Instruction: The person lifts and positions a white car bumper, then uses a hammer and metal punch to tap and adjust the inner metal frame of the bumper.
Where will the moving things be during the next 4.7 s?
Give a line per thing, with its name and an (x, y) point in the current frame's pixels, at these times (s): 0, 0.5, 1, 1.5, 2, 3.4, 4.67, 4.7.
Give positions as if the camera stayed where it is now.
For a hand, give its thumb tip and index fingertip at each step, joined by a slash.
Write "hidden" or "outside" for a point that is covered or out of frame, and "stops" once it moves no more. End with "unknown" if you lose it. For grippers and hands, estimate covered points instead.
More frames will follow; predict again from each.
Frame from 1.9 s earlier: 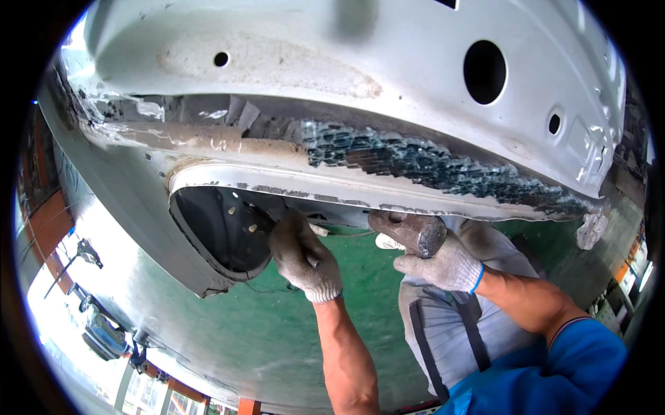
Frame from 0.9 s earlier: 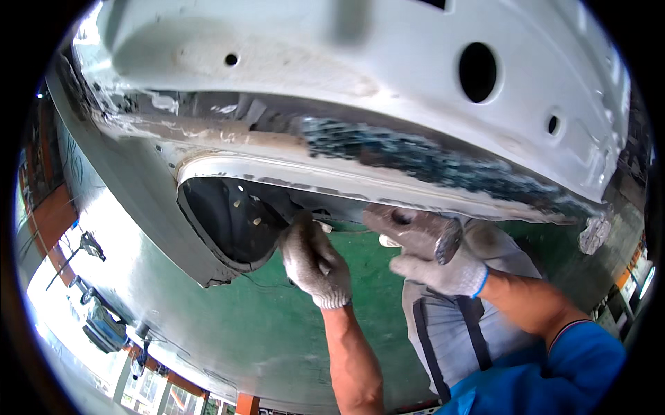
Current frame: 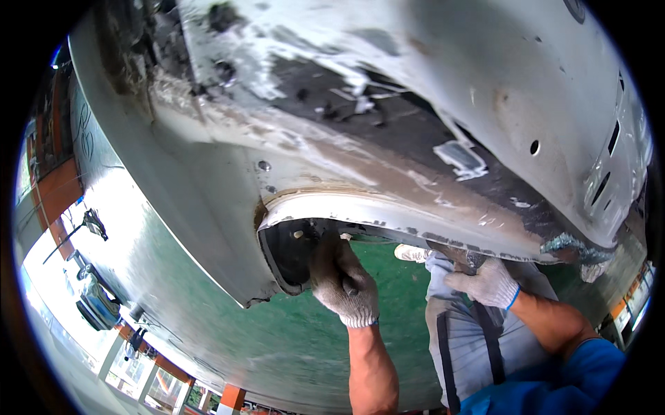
short sledge hammer with metal handle: (459, 259) (447, 251) (442, 272) (415, 252) (453, 258) (494, 250) (470, 292) (469, 293)
thin metal punch: (347, 282) hidden hidden hidden hidden (258, 327) hidden hidden
left hand: (338, 246)/(329, 237) (327, 227)/(317, 213) (323, 202)/(314, 193) (312, 206)/(306, 197) (302, 228)/(298, 219) (274, 310)/(223, 294) (315, 345)/(298, 322) (338, 351)/(321, 330)
right hand: (448, 282)/(442, 258) (434, 289)/(432, 264) (407, 326)/(395, 283) (401, 302)/(405, 275) (445, 294)/(449, 289) (490, 283)/(497, 289) (457, 321)/(459, 323) (455, 322)/(458, 324)

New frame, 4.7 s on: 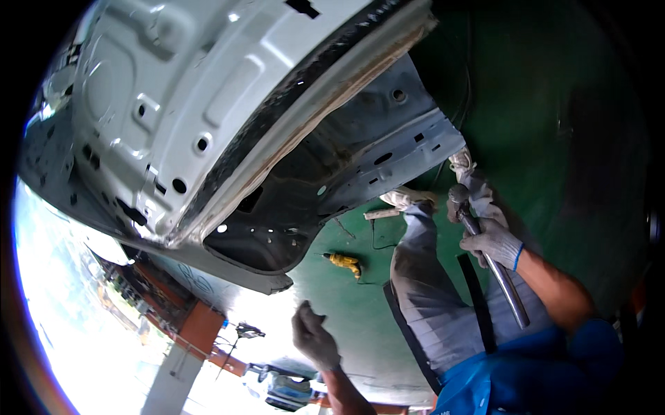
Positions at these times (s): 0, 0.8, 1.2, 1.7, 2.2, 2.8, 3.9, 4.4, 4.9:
short sledge hammer with metal handle: (459, 204) (432, 204) (412, 189) (355, 247) (355, 241) (352, 243) (398, 231) (390, 238) (363, 233)
left hand: (304, 309)/(303, 300) (322, 225)/(317, 220) (324, 226)/(323, 221) (329, 230)/(328, 224) (326, 228)/(325, 222) (323, 229)/(321, 223) (330, 226)/(329, 218) (324, 229)/(321, 222) (320, 232)/(317, 227)
right hand: (462, 243)/(471, 242) (425, 237)/(430, 238) (405, 235)/(409, 234) (351, 282)/(359, 275) (353, 275)/(357, 266) (357, 273)/(359, 264) (384, 261)/(392, 261) (380, 268)/(383, 262) (363, 254)/(367, 252)

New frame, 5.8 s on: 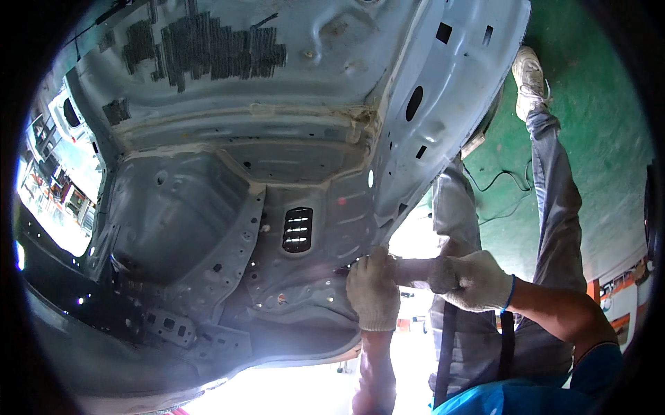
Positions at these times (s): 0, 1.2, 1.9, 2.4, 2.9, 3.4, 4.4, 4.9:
short sledge hammer with metal handle: (426, 273) (495, 186) (423, 114) (412, 113) (418, 92) (397, 55) (393, 83) (392, 70)
thin metal punch: hidden (393, 264) (419, 280) (440, 325) hidden hidden (474, 201) (472, 203)
white car body section: (281, 176) (281, 176) (281, 176) (267, 198) (270, 199) (295, 183) (236, 159) (230, 157)
left hand: (388, 262)/(384, 253) (447, 282)/(455, 250) (492, 301)/(493, 284) (470, 318)/(466, 313) (484, 303)/(481, 298) (465, 263)/(458, 257) (461, 176)/(463, 178) (461, 178)/(462, 181)
right hand: (443, 289)/(445, 277) (485, 244)/(492, 237) (457, 162)/(442, 134) (452, 143)/(445, 131) (453, 137)/(453, 130) (454, 109)/(452, 95) (453, 94)/(446, 79) (453, 82)/(446, 69)

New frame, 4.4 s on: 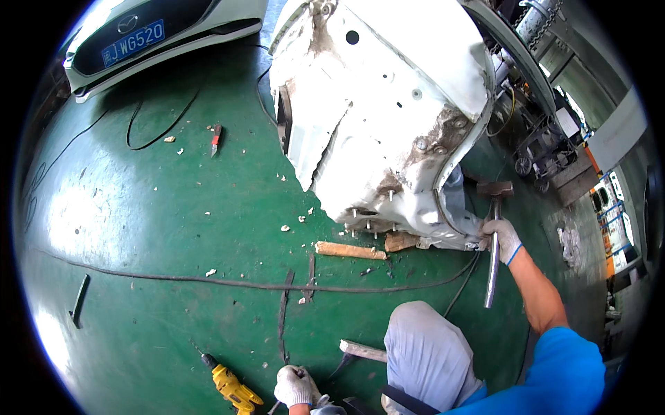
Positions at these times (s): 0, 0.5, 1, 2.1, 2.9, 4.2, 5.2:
short sledge hammer with metal handle: (496, 192) (495, 193) (494, 194) (494, 194) (487, 202) (461, 218) (465, 217)
thin metal punch: (275, 407) (277, 403) (275, 404) (277, 404) hidden (528, 187) (425, 147)
white car body section: (384, 119) (389, 117) (389, 118) (383, 122) (359, 123) (380, 127) (395, 145)
left hand: (301, 370)/(297, 374) (303, 369)/(300, 372) (302, 368)/(300, 372) (300, 371)/(298, 374) (311, 180)/(312, 187) (548, 229)/(534, 214) (438, 200)/(431, 198)
right hand: (486, 228)/(487, 224) (487, 228)/(488, 224) (488, 227)/(488, 224) (487, 229)/(486, 225) (479, 236)/(479, 236) (472, 237)/(469, 246) (481, 236)/(479, 237)

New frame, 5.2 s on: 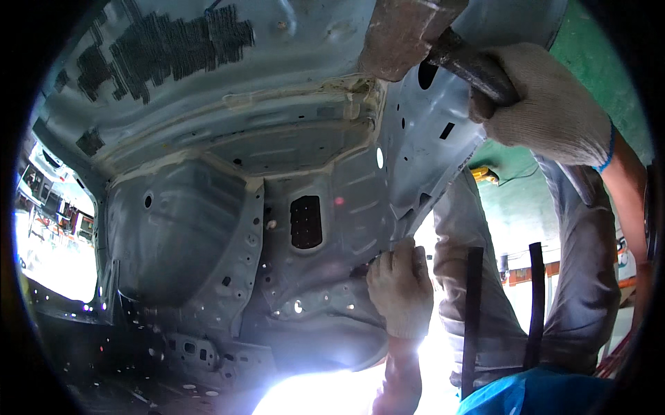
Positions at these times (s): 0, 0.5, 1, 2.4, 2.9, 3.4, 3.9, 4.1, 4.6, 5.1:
short sledge hammer with metal handle: (410, 36) (533, 118) (461, 283) (461, 293) (436, 295) (473, 272) (492, 243) (494, 239) (497, 239) (446, 282)
left hand: (415, 251)/(409, 243) (416, 262)/(413, 252) (420, 267)/(414, 246) (416, 271)/(413, 251) (414, 263)/(412, 241) (415, 266)/(410, 254) (435, 262)/(425, 239) (408, 266)/(396, 244) (408, 258)/(404, 250) (414, 269)/(409, 249)
right hand: (492, 112)/(489, 102) (522, 248)/(524, 211) (457, 314)/(462, 288) (484, 287)/(474, 294) (466, 301)/(464, 281) (469, 303)/(461, 275) (483, 287)/(472, 241) (484, 285)/(474, 241) (481, 289)/(470, 252) (456, 299)/(459, 287)

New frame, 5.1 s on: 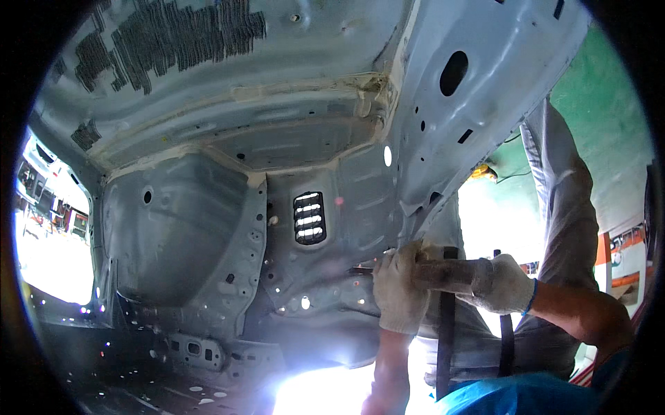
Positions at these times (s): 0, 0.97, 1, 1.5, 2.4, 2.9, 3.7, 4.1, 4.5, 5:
short sledge hammer with metal handle: (452, 276) (527, 251) (558, 248) (457, 264) (601, 262) (478, 237) (609, 222) (467, 246) (504, 190) (482, 170)
thin metal punch: (367, 270) (364, 265) (368, 267) (366, 264) (387, 269) (387, 267) (387, 268) (348, 237) (357, 226) (352, 220)
left hand: (423, 264)/(418, 244) (420, 270)/(408, 257) (422, 272)/(410, 259) (424, 272)/(410, 261) (425, 275)/(407, 260) (425, 272)/(402, 258) (425, 276)/(400, 259) (419, 274)/(386, 256) (390, 258)/(380, 254) (367, 241)/(352, 234)
right hand: (462, 292)/(464, 281) (492, 284)/(488, 271) (502, 285)/(499, 275) (458, 294)/(460, 276) (493, 285)/(493, 273) (478, 268)/(476, 251) (542, 250)/(534, 246) (458, 283)/(453, 265) (486, 243)/(494, 235) (469, 234)/(475, 224)

